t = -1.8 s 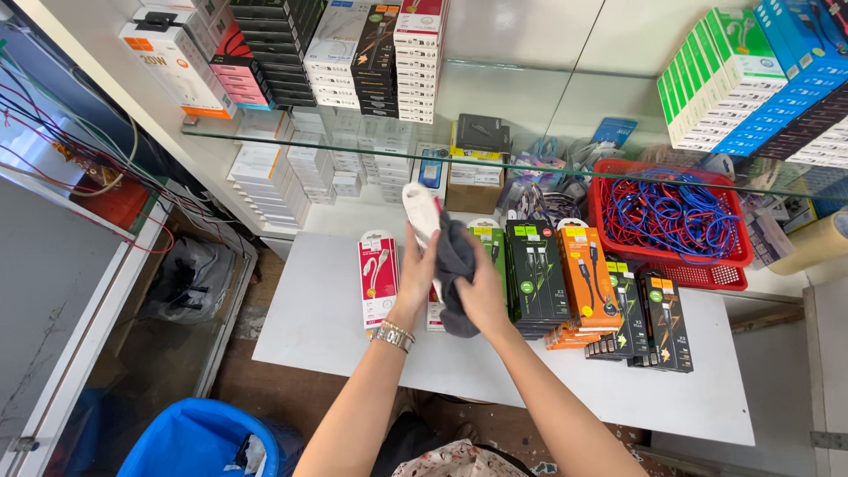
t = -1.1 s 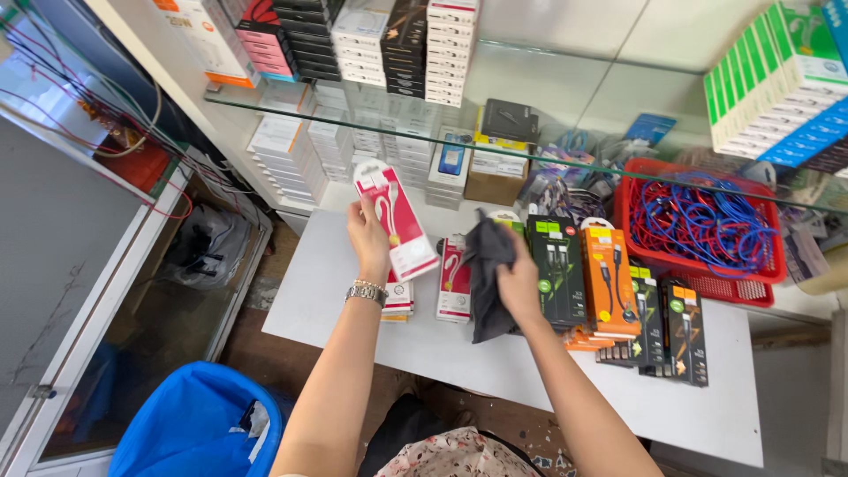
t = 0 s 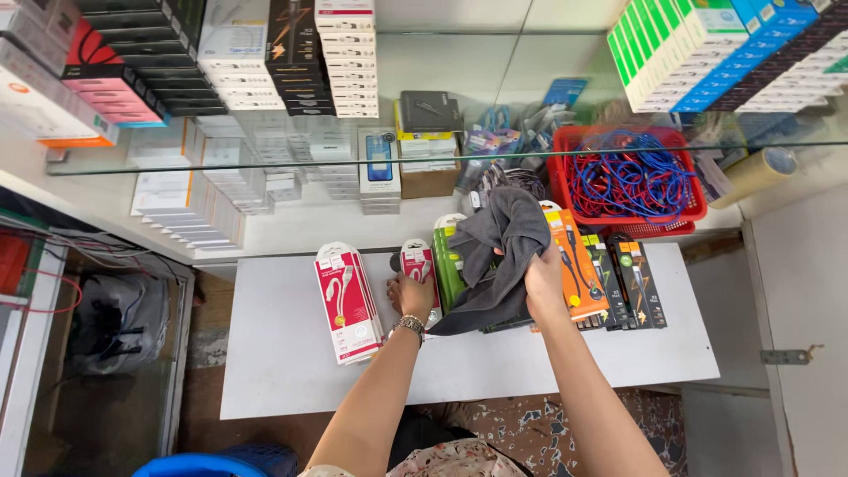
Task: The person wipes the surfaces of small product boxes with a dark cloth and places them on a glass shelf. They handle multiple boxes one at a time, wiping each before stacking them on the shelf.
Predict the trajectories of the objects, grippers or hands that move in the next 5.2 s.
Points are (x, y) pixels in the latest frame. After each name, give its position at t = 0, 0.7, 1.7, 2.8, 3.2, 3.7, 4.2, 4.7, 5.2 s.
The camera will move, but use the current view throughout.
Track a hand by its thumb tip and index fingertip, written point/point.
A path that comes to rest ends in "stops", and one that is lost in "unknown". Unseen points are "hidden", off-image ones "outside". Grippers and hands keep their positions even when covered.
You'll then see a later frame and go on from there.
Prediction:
dark grey cloth: (497, 258) (462, 287) (466, 314) (453, 275) (466, 249) (488, 246) (436, 253) (451, 278) (453, 339)
red and white cable box: (417, 272) (428, 261) (424, 301) (335, 295) (338, 308) stops
red and white cable box: hidden (446, 369) (446, 369) (446, 369) (446, 369) (423, 283) (431, 317) (453, 390) outside
left hand: (431, 281)/(403, 279) (429, 272)/(423, 250) (426, 311)/(414, 272) (316, 267)/(294, 260) (408, 265)/(387, 243) (423, 273)/(413, 274) (410, 276)/(406, 246) (417, 286)/(410, 270) (359, 268)/(346, 244)
right hand: (519, 238)/(516, 226) (456, 254)/(461, 204) (448, 262)/(441, 217) (449, 229)/(453, 209) (478, 215)/(483, 190) (505, 229)/(508, 211) (429, 239)/(432, 203) (445, 230)/(447, 207) (443, 284)/(439, 238)

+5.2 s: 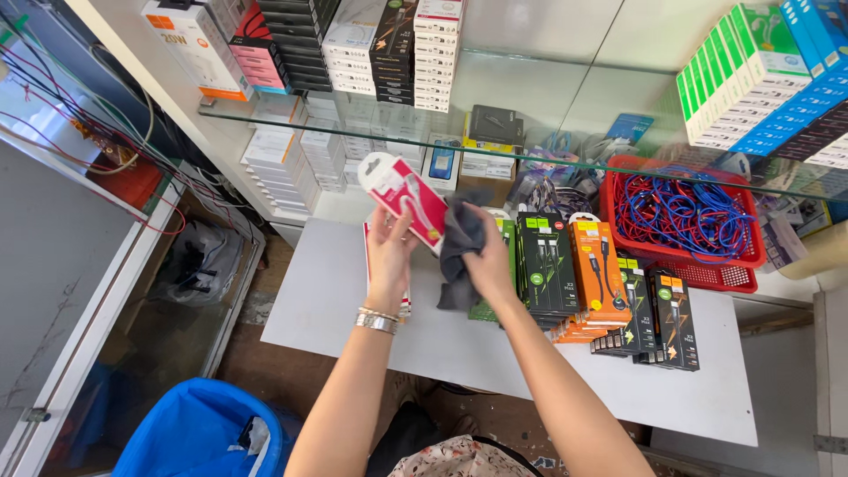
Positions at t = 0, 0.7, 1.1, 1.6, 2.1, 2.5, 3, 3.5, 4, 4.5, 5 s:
dark grey cloth: (460, 252) (450, 258) (435, 261) (440, 299) (442, 288) stops
red and white cable box: (407, 203) (411, 208) (389, 210) (383, 252) (387, 253) (384, 213) (393, 233) (444, 168) (485, 78) (476, 52) (478, 54)
left hand: (404, 211)/(399, 193) (408, 213)/(407, 196) (387, 209)/(380, 203) (376, 234)/(363, 226) (380, 242)/(385, 252) (380, 232)/(363, 204) (390, 259)/(370, 222) (431, 204)/(420, 171) (460, 113)/(453, 112) (459, 105)/(448, 100) (461, 112)/(466, 108)
right hand: (471, 249)/(476, 208) (443, 244)/(444, 211) (443, 265)/(443, 218) (423, 265)/(429, 252) (393, 265)/(396, 264) (392, 249)/(400, 213) (400, 257)/(401, 235) (444, 220)/(455, 187) (492, 111)/(485, 122) (482, 92)/(487, 101) (479, 106)/(492, 94)

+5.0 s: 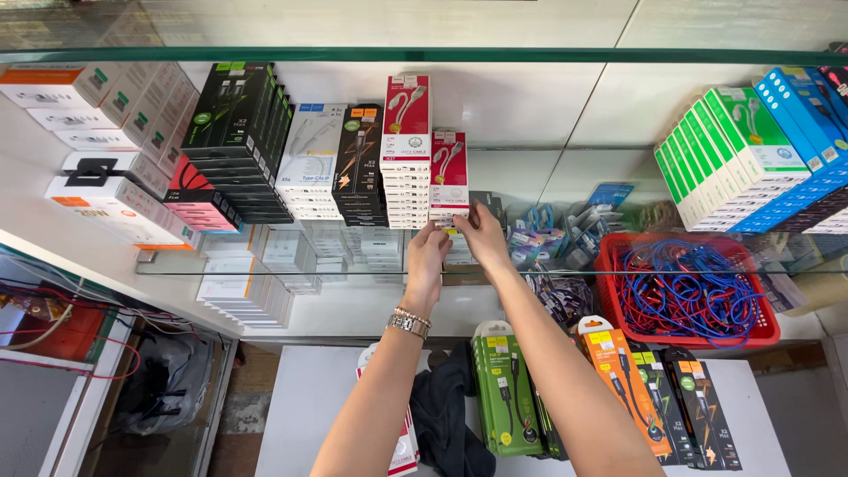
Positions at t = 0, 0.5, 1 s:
left hand: (440, 232)/(444, 221) (366, 300)/(372, 289) (369, 398)/(366, 397)
right hand: (458, 219)/(468, 200) (423, 293)/(413, 288) (402, 407)/(409, 407)

